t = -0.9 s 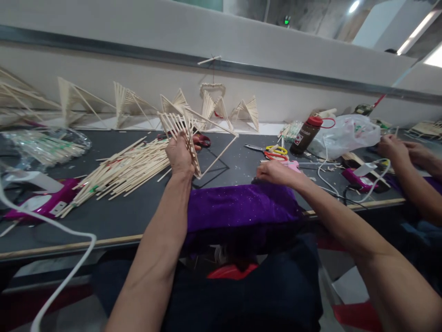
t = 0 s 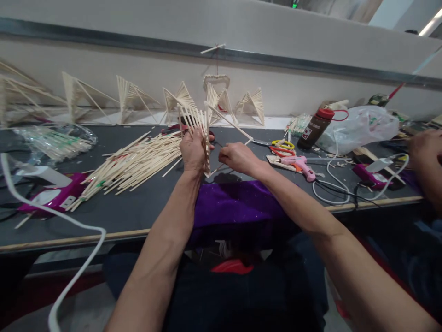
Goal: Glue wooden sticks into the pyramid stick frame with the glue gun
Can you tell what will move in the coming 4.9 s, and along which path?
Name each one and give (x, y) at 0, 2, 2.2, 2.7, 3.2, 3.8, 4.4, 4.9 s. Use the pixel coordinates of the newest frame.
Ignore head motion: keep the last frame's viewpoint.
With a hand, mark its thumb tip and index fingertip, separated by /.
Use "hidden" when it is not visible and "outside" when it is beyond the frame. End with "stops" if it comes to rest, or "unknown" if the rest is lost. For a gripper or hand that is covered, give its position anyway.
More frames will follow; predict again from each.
wooden stick pyramid frame: (206, 138) hidden (220, 148) stops
right hand: (221, 159)/(220, 162) (261, 169)/(260, 168) (260, 167)/(259, 168) (271, 165)/(266, 168) (260, 174)/(256, 175) (263, 154)/(263, 152) (256, 160)/(255, 160) (257, 163)/(250, 157)

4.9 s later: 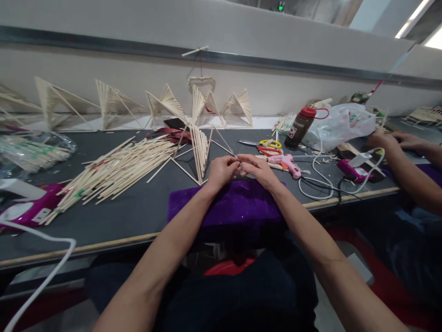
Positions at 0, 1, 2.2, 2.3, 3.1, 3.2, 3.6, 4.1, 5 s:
right hand: (240, 165)/(235, 159) (251, 163)/(247, 164) (253, 175)/(251, 170) (250, 177)/(248, 171) (248, 171)/(246, 172) (247, 166)/(246, 169) (243, 165)/(243, 168) (242, 168)/(238, 170) (242, 170)/(242, 173)

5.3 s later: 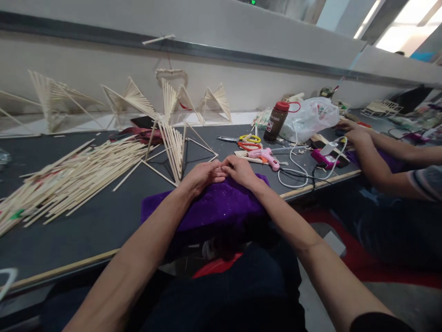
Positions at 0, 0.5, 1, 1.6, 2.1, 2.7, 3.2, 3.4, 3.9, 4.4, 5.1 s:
left hand: (220, 162)/(225, 166) (223, 165)/(227, 169) (219, 161)/(222, 162) (226, 164)/(229, 167) (228, 184)/(228, 178) (226, 188)/(230, 185) (223, 189)/(231, 192) stops
right hand: (224, 167)/(223, 169) (224, 166)/(223, 169) (226, 164)/(227, 166) (225, 166)/(226, 167) (237, 169)/(234, 170) (228, 174)/(227, 174) (241, 167)/(236, 169) (237, 172)/(235, 173) (230, 177)/(230, 179) (234, 171)/(234, 173) (235, 169)/(235, 172)

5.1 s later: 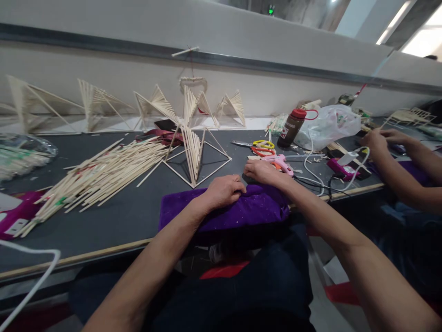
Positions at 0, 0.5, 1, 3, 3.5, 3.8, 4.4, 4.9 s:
wooden stick pyramid frame: (193, 154) (193, 154) (193, 154) (193, 154) (193, 154) (193, 154) (195, 155) (205, 152)
left hand: (238, 193)/(244, 195) (238, 192)/(244, 194) (239, 192)/(244, 193) (236, 182)/(238, 183) (241, 185)/(238, 185) (197, 160)/(203, 156) (190, 152)/(192, 156) (199, 159)/(198, 159)
right hand: (248, 173)/(248, 176) (252, 175)/(249, 177) (252, 172)/(250, 174) (344, 119)/(344, 117) (259, 136)/(259, 136) (218, 150)/(216, 154) (209, 144)/(209, 143) (219, 124)/(220, 126)

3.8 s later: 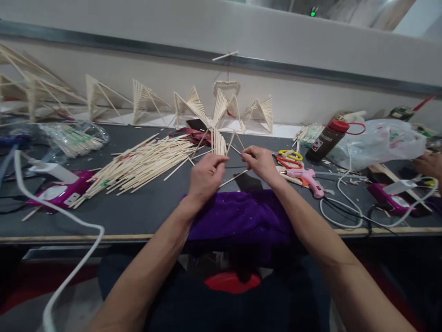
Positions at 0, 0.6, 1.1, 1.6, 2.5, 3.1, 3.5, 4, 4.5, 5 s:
wooden stick pyramid frame: (219, 153) (219, 157) (230, 155) (229, 153) (219, 153) (226, 150) (227, 153) (221, 151) stops
left hand: (222, 164)/(229, 161) (217, 155)/(217, 158) (224, 163)/(222, 162) (226, 166)/(224, 165) (220, 164)/(218, 162) (220, 166)/(221, 163) (222, 168)/(224, 165) (222, 165)/(220, 162) (222, 164)/(220, 163) (218, 164)/(216, 161)
right hand: (244, 155)/(241, 159) (233, 147)/(234, 146) (246, 128)/(247, 130) (265, 110)/(265, 113) (251, 145)/(251, 149) (229, 172)/(226, 169) (234, 170)/(235, 171) (238, 169)/(236, 170) (242, 161)/(242, 163) (253, 162)/(254, 163)

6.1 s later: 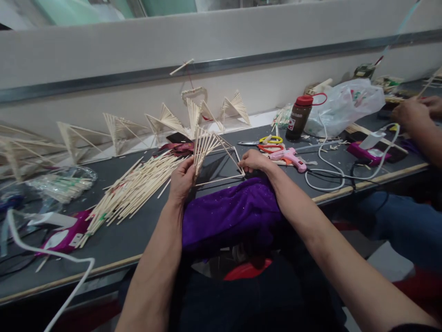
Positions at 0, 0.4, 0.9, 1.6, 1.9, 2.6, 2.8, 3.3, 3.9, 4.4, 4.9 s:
left hand: (198, 166)/(199, 158) (196, 166)/(199, 158) (196, 166)/(192, 158) (201, 166)/(198, 156) (203, 177)/(191, 161) (193, 170)/(193, 164) (194, 167)/(194, 162) (194, 168)/(196, 165) (197, 177)/(199, 172) (203, 177)/(202, 175) (179, 183)/(180, 179)
right hand: (238, 166)/(243, 169) (238, 172)/(243, 174) (238, 169)/(243, 171) (240, 158)/(242, 163) (243, 158)/(241, 158) (235, 171)/(232, 170) (234, 174)/(230, 174) (230, 169)/(228, 171) (237, 170)/(242, 174) (241, 161)/(239, 159) (243, 155)/(240, 155)

